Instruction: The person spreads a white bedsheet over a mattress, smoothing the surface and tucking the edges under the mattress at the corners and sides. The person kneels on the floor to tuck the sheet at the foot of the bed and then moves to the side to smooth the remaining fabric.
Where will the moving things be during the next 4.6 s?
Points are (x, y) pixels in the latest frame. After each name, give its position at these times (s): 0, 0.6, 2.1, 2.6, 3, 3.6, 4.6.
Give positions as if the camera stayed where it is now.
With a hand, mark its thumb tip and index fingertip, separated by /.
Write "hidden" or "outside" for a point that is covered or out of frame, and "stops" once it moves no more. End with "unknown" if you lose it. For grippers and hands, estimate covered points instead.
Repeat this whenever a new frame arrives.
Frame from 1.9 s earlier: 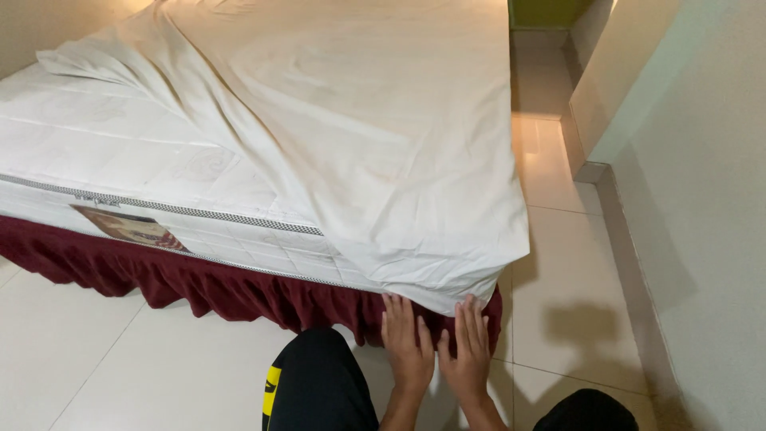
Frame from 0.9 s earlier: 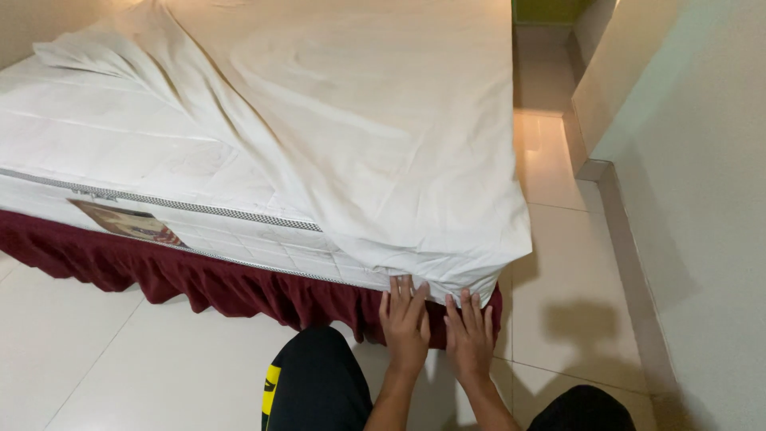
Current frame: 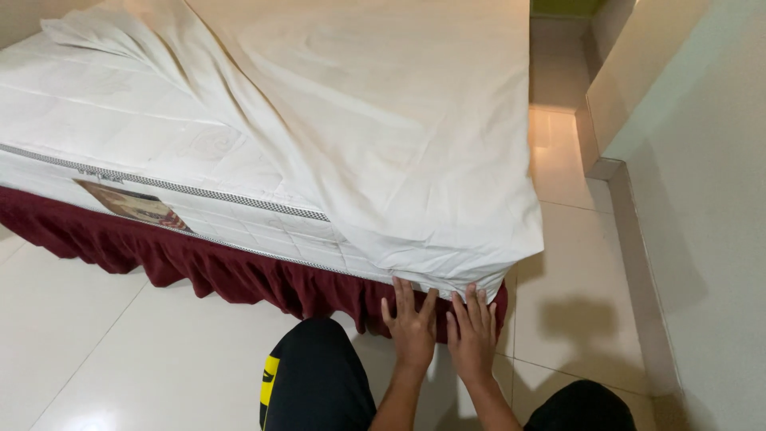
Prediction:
white bedsheet: (378, 98) (389, 103) (404, 112) (403, 116) (401, 113) (399, 115) (393, 110)
left hand: (429, 308)/(432, 286) (421, 323)/(415, 292) (415, 319)/(407, 283) (415, 311)/(406, 275) (413, 306)/(404, 274) (420, 308)/(414, 279) (424, 296)/(416, 273)
right hand: (449, 314)/(455, 292) (450, 320)/(452, 296) (420, 320)/(422, 284) (417, 320)/(419, 286) (408, 322)/(420, 283) (420, 313)/(426, 284) (471, 301)/(470, 281)

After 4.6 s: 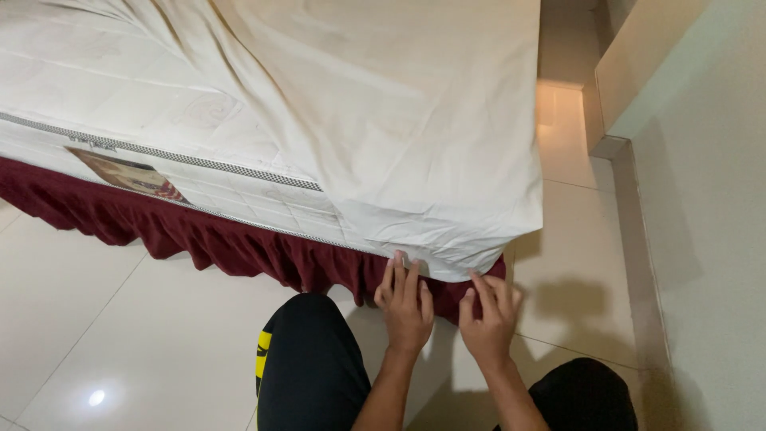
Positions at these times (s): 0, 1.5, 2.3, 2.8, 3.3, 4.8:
white bedsheet: (395, 84) (361, 41) (329, 17) (323, 8) (327, 15) (337, 29)
left hand: (422, 285)/(415, 261) (385, 240)/(380, 189) (299, 171)/(324, 121) (324, 151)/(336, 106) (295, 157)/(300, 142) (279, 192)/(287, 169)
right hand: (472, 292)/(472, 271) (427, 214)/(433, 187) (419, 217)/(429, 187) (416, 216)/(425, 186) (354, 224)/(376, 163) (336, 238)/(350, 175)

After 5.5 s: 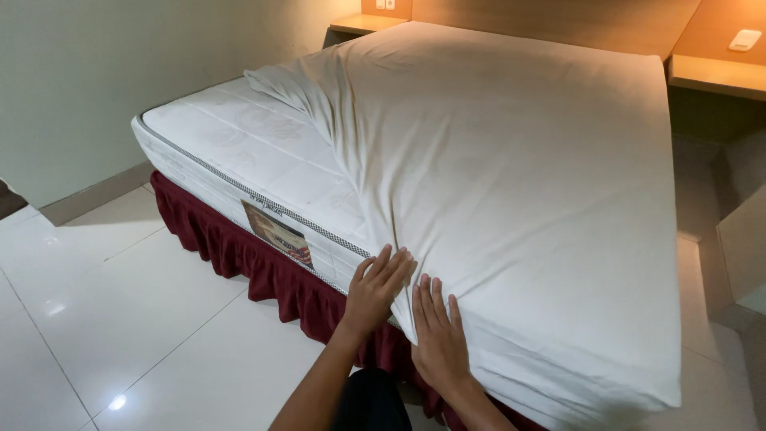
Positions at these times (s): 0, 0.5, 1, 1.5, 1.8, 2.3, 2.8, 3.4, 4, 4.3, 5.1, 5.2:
white bedsheet: (503, 153) (500, 154) (500, 160) (503, 158) (501, 155) (500, 162) (494, 161) (496, 174) (487, 171) (492, 169) (513, 191) (518, 193)
left hand: (397, 278)/(409, 258) (384, 297)/(395, 276) (375, 310)/(394, 282) (372, 324)/(385, 296) (397, 336)/(407, 311) (369, 339)/(385, 316) (378, 328)/(392, 308) (422, 323)/(426, 299) (510, 312)/(516, 288) (508, 310)/(516, 285) (518, 311)/(526, 286) (521, 315)/(528, 289)
right hand: (428, 333)/(418, 286) (424, 335)/(407, 296) (415, 341)/(401, 309) (424, 359)/(401, 326) (420, 378)/(400, 343) (436, 363)/(418, 327) (435, 364)/(417, 331) (463, 354)/(453, 331) (525, 318)/(529, 296) (524, 320)/(529, 298) (524, 418)/(536, 382) (540, 411)/(534, 381)

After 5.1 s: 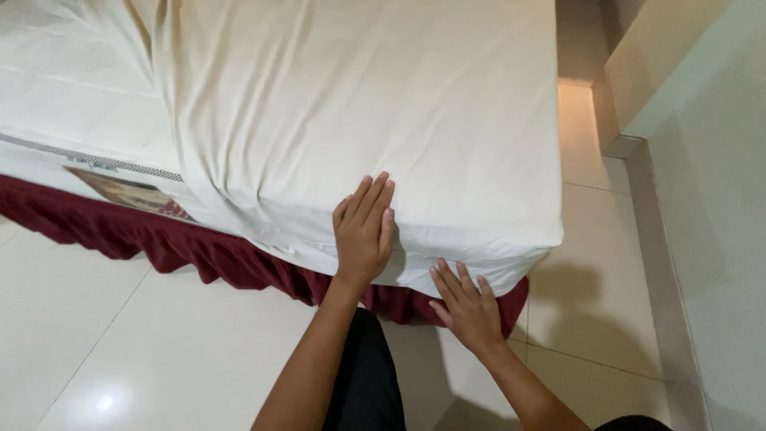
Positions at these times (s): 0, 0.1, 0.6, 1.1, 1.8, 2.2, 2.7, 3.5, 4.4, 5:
white bedsheet: (359, 78) (365, 79) (387, 81) (396, 90) (395, 70) (389, 71) (382, 72) (387, 76) (370, 71) (355, 52)
left hand: (387, 210)/(390, 182) (391, 214)/(392, 184) (429, 309)/(408, 276) (430, 287)/(418, 262) (416, 315)/(416, 291) (422, 314)/(418, 287) (420, 287)/(410, 257) (397, 296)/(398, 267) (391, 293)/(389, 260) (401, 160)/(396, 141)
right hand: (431, 301)/(432, 268) (444, 290)/(431, 268) (455, 284)/(442, 265) (452, 290)/(445, 266) (451, 308)/(438, 278) (453, 312)/(439, 283) (454, 313)/(437, 284) (448, 297)/(431, 260) (422, 301)/(420, 271) (445, 180)/(464, 147)

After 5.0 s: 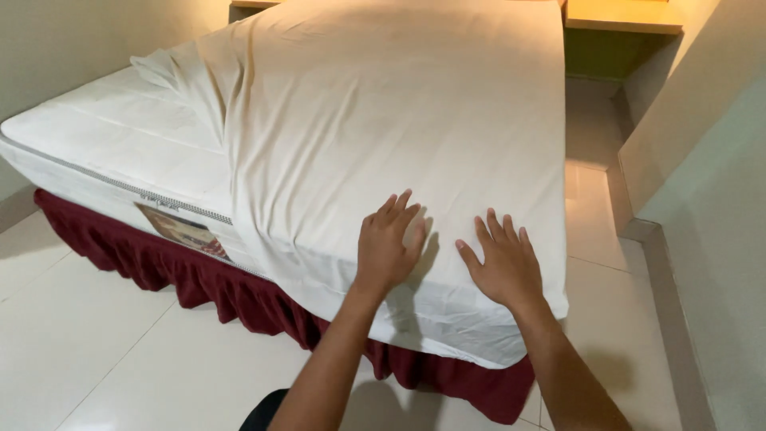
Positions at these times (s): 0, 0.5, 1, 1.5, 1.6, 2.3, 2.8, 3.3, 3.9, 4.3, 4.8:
white bedsheet: (389, 132) (391, 109) stops
left hand: (421, 225)/(418, 207) (428, 203)/(419, 182) (447, 187)/(427, 173) outside outside outside outside outside outside outside outside
right hand: (460, 246)/(480, 217) (455, 230)/(479, 202) (507, 224)/(514, 192) (657, 37)/outside outside outside outside outside outside outside outside

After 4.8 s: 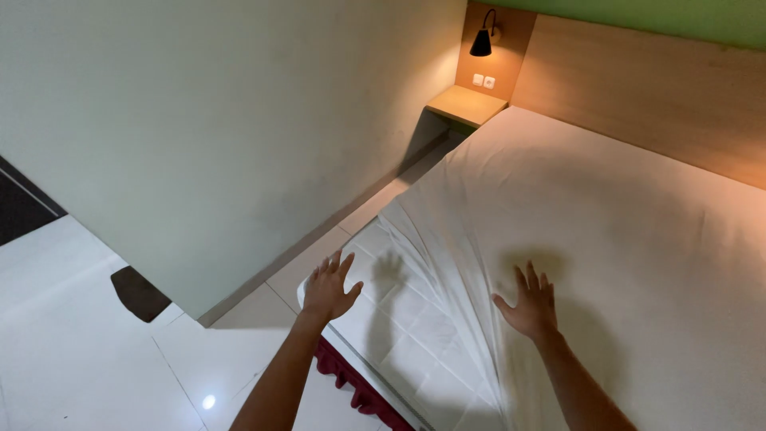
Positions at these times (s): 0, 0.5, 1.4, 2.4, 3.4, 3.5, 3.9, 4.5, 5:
white bedsheet: (592, 273) (592, 273) (592, 273) (592, 273) (592, 273) (592, 273) (592, 273) (592, 273) (488, 215)
left hand: (360, 285)/(349, 255) (329, 259)/(321, 231) (338, 188)/(339, 170) (364, 190)/(372, 175) (395, 182)/(406, 173) (397, 184)/(409, 176) (398, 193)/(411, 189) (404, 225)/(419, 221) (425, 243)/(440, 235)
right hand: (492, 297)/(516, 265) (465, 268)/(486, 238) (428, 212)/(451, 202) (424, 225)/(438, 210) (444, 240)/(464, 229) (442, 244)/(463, 235) (416, 259)/(438, 256) (408, 256)/(431, 250) (411, 269)/(432, 256)

